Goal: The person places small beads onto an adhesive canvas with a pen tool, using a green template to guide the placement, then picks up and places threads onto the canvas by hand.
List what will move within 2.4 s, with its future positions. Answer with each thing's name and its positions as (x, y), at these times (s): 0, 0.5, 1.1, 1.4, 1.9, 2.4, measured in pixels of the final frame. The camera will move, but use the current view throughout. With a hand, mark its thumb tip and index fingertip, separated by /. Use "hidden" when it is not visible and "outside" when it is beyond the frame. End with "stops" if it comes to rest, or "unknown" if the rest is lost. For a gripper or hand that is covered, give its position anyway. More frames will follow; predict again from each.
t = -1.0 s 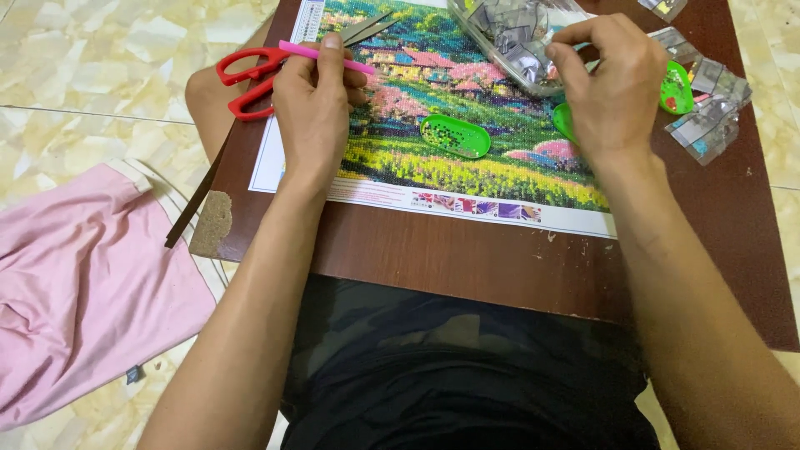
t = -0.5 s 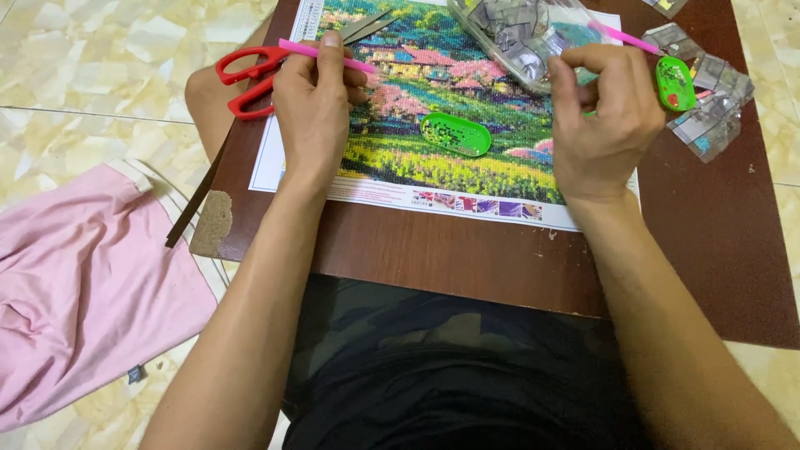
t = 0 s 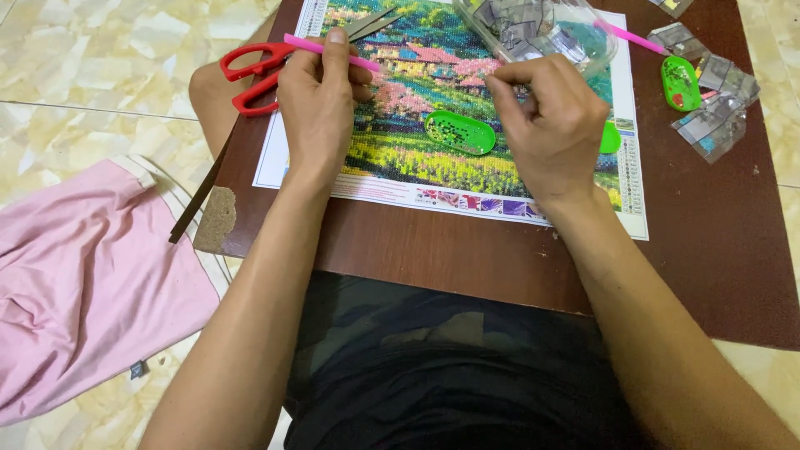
pink diamond painting pen: (331, 53) (312, 42) (394, 95) (397, 104) (408, 114) (385, 66)
left hand: (334, 33)/(360, 60) (291, 19)/(330, 37) (423, 117)/(421, 127) (418, 139)/(412, 149) (428, 148)/(414, 158) (401, 97)/(396, 106)
right hand: (496, 72)/(500, 78) (483, 88)/(483, 84) (446, 124)/(445, 118) (436, 140)/(443, 133) (449, 145)/(462, 139) (508, 122)/(511, 126)

